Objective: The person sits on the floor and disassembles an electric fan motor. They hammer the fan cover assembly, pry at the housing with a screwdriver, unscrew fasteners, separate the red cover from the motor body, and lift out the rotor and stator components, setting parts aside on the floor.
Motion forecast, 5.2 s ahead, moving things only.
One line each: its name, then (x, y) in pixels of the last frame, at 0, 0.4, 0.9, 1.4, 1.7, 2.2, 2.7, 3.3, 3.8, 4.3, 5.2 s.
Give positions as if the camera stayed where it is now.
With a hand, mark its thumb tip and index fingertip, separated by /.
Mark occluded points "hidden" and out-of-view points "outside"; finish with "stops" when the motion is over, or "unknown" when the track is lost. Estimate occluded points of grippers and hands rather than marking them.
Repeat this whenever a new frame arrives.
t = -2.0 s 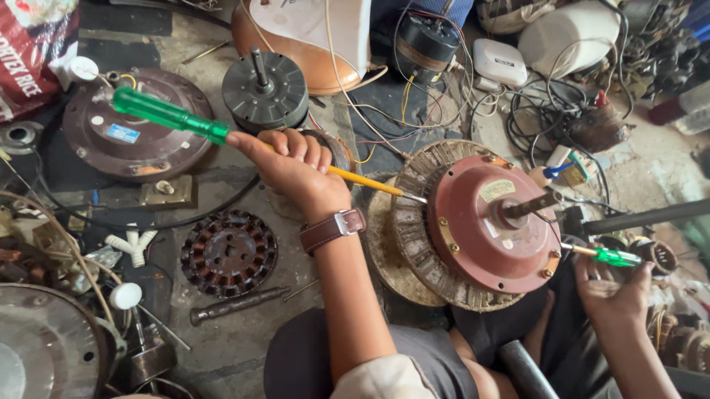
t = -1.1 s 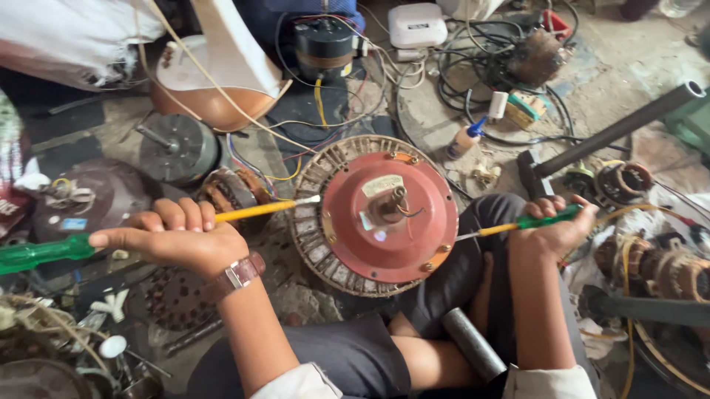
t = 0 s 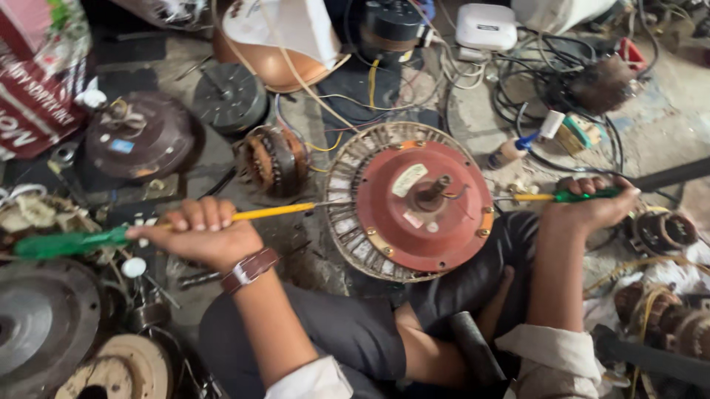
long green-handled screwdriver with yellow shaft: (183, 225) (229, 208) (242, 201) (206, 200) (172, 206) (174, 196) (184, 208) (173, 236) (189, 202) (162, 225) (174, 229)
short green-handled screwdriver with yellow shaft: (557, 197) (587, 188) (624, 191) (588, 179) (571, 177) (560, 175) (560, 171) (530, 186) (539, 180) (526, 174) (535, 167)
red ceiling fan motor: (424, 205) (457, 196) (489, 196) (455, 205) (431, 207) (417, 207) (417, 203) (396, 214) (402, 208) (396, 205) (408, 206)
left hand: (129, 242)/(185, 230) (171, 219)/(223, 210) (195, 206)/(243, 200) (163, 205)/(223, 206) (139, 215)/(206, 210) (144, 203)/(216, 200) (139, 217)/(199, 212) (112, 250)/(174, 236) (150, 205)/(218, 199) (128, 237)/(192, 228) (157, 240)/(218, 229)
right hand: (637, 184)/(616, 182) (671, 178)/(647, 169) outside/(691, 172) (685, 173)/(665, 164) (663, 159)/(644, 154) (662, 152)/(636, 145) (659, 157)/(639, 150) (614, 171)/(596, 166) (636, 154)/(611, 149) (611, 158)/(596, 152) (619, 144)/(604, 140)

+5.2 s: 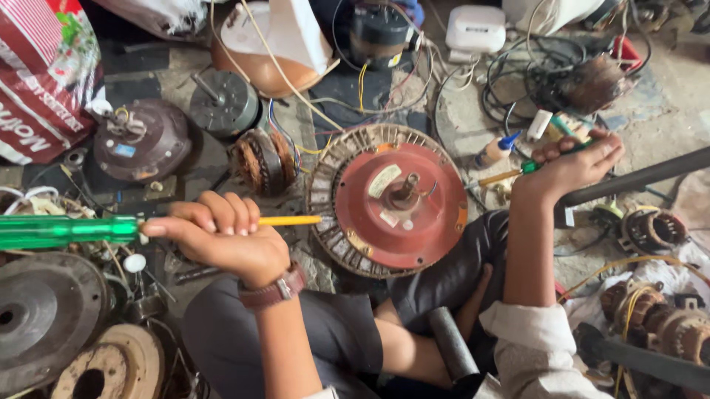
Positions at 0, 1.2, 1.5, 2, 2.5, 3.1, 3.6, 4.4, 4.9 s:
long green-handled screwdriver with yellow shaft: (166, 226) (207, 245) (198, 227) (167, 181) (201, 179) (207, 209) (249, 204) stops
short green-handled screwdriver with yellow shaft: (527, 167) (507, 165) (515, 169) (525, 168) (521, 168) (493, 203) (486, 209) stops
red ceiling fan motor: (401, 206) (393, 194) (399, 196) (399, 201) (395, 202) (374, 194) (378, 195) (347, 179) (318, 183)
left hand: (149, 236)/(209, 227) (153, 256)/(199, 242) (147, 237)/(194, 224) (152, 185)/(208, 191) (220, 185)/(263, 191) (184, 183)/(184, 187) (340, 184)/(320, 181) (320, 150)/(314, 152) (270, 164)/(276, 157)
right hand: (610, 143)/(596, 139) (573, 140)/(560, 138) (585, 149)/(572, 146) (619, 153)/(597, 142) (600, 141)/(579, 136) (503, 143)/(507, 135) (433, 173)/(439, 178) (433, 292)/(449, 279) (446, 340)/(453, 288)

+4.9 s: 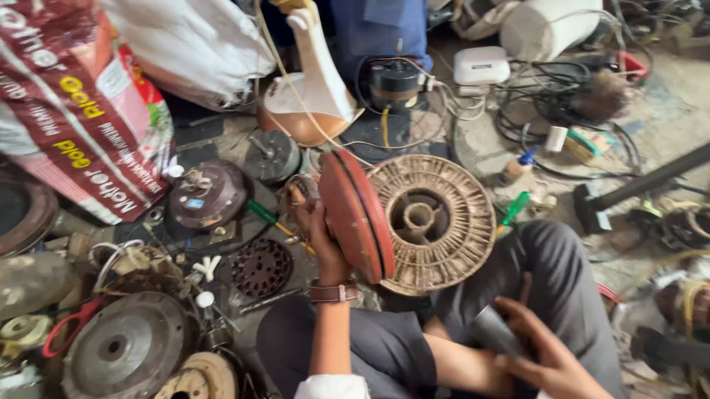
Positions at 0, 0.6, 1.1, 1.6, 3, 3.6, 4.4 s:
red ceiling fan motor: (353, 216) (441, 192) (443, 199) (426, 192) (424, 199) (405, 204) (405, 221)
short dark steel pipe: (505, 344) (570, 38) (696, 28) hidden (511, 123) (609, 215) (511, 340)
left hand: (311, 202)/(315, 196) (471, 154)/(410, 143) (464, 170)/(414, 153) (447, 162)/(398, 146) (427, 178)/(391, 153) (405, 189)/(364, 163) (407, 210)/(356, 179)
right hand: (499, 362)/(498, 306) (513, 105)/(525, 43) (584, 96)/(594, 80) (586, 94)/(593, 62) (507, 178)/(523, 172) (551, 228)/(561, 225) (457, 280)/(462, 252)

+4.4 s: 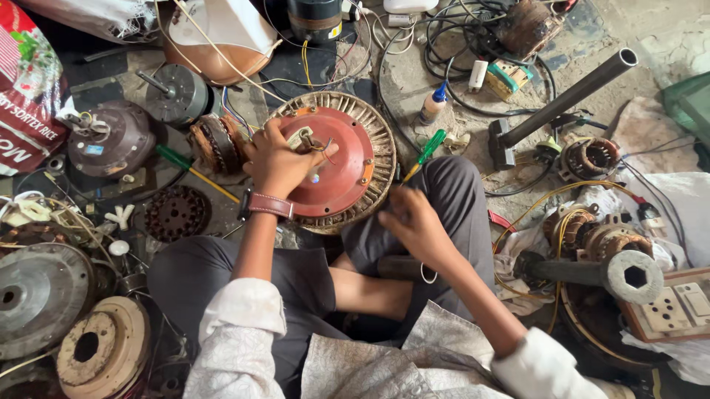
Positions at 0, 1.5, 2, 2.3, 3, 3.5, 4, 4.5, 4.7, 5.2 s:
long green-handled screwdriver with yellow shaft: (209, 182) (209, 182) (212, 185) (199, 196) (132, 188) (166, 172) (216, 183) (210, 174) (219, 176) (218, 170)
short green-handled screwdriver with yellow shaft: (419, 162) (419, 162) (428, 159) (435, 148) (450, 151) (470, 140) (491, 135) (507, 130) stops
red ceiling fan motor: (316, 162) (323, 148) stops
left hand: (334, 152)/(282, 121) (280, 139)/(277, 136) (239, 191)/(225, 201) (201, 186)/(200, 198) (121, 191)/(142, 175) (167, 173)/(188, 162) (196, 183)/(220, 176) (205, 173)/(234, 170) (208, 173)/(236, 171) (205, 167)/(236, 167)
right hand: (382, 219)/(390, 193) (382, 158)/(385, 132) (418, 161)/(455, 131) (440, 138)/(466, 111) (471, 145)/(503, 137) (498, 130)/(531, 129) (522, 120)/(555, 120) (544, 110)/(581, 110) stops

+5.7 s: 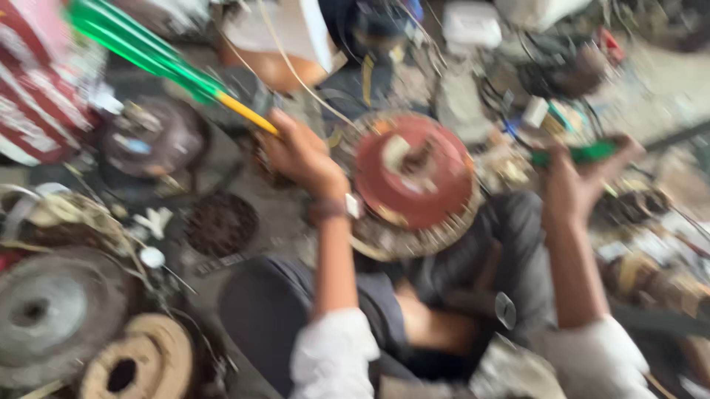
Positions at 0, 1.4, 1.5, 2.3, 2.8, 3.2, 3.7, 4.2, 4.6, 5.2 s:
long green-handled screwdriver with yellow shaft: (238, 109) (359, 251) stops
short green-handled screwdriver with yellow shaft: (549, 157) (539, 231) (539, 231) (539, 231) (539, 231) (539, 231) (539, 231) (539, 231) (518, 212) (524, 219)
left hand: (275, 116)/(294, 140) (339, 159)/(324, 157) (339, 153)/(321, 154) (328, 168)/(339, 164) (341, 179)/(340, 150) (351, 192)/(350, 157) (346, 189)/(342, 167) (328, 177)/(327, 162) (315, 176)/(326, 171) (324, 230)/(303, 229)
right hand: (555, 149)/(604, 136) (439, 158)/(438, 154) (433, 152)/(434, 153) (449, 150)/(444, 139) (446, 132)/(441, 126) (434, 118)/(425, 109) (406, 99)/(399, 91) (466, 157)/(463, 144) (513, 198)/(529, 179) (499, 210)/(512, 191)

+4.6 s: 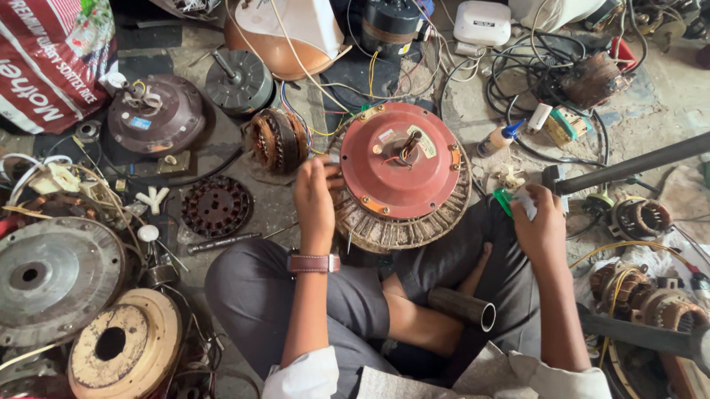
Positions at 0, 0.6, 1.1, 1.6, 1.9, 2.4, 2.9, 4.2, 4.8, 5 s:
long green-handled screwdriver with yellow shaft: (349, 239) (349, 239) (353, 228) (353, 278) (249, 305) (109, 159) (149, 123) (180, 180) (182, 163) (201, 139)
short green-handled screwdriver with yellow shaft: (514, 215) (519, 223) (514, 216) (515, 217) (515, 216) (525, 220) (543, 219) (545, 224) (539, 225) (534, 225)
left hand: (314, 165)/(326, 161) (321, 220)/(301, 217) (335, 211)/(333, 215) (362, 299)/(371, 291) (303, 282)/(288, 259) (215, 122)/(241, 99) (230, 125)/(277, 138) (263, 166)/(292, 187) (258, 145)/(287, 167) (258, 117)/(284, 142)
right hand: (512, 202)/(530, 184) (497, 213)/(512, 195) (488, 206)/(504, 188) (489, 203)/(504, 186) (493, 204)/(507, 185) (510, 203)/(526, 184) (537, 210)/(555, 194) (533, 212)/(553, 196) (526, 210)/(546, 195) (517, 211)/(538, 197)

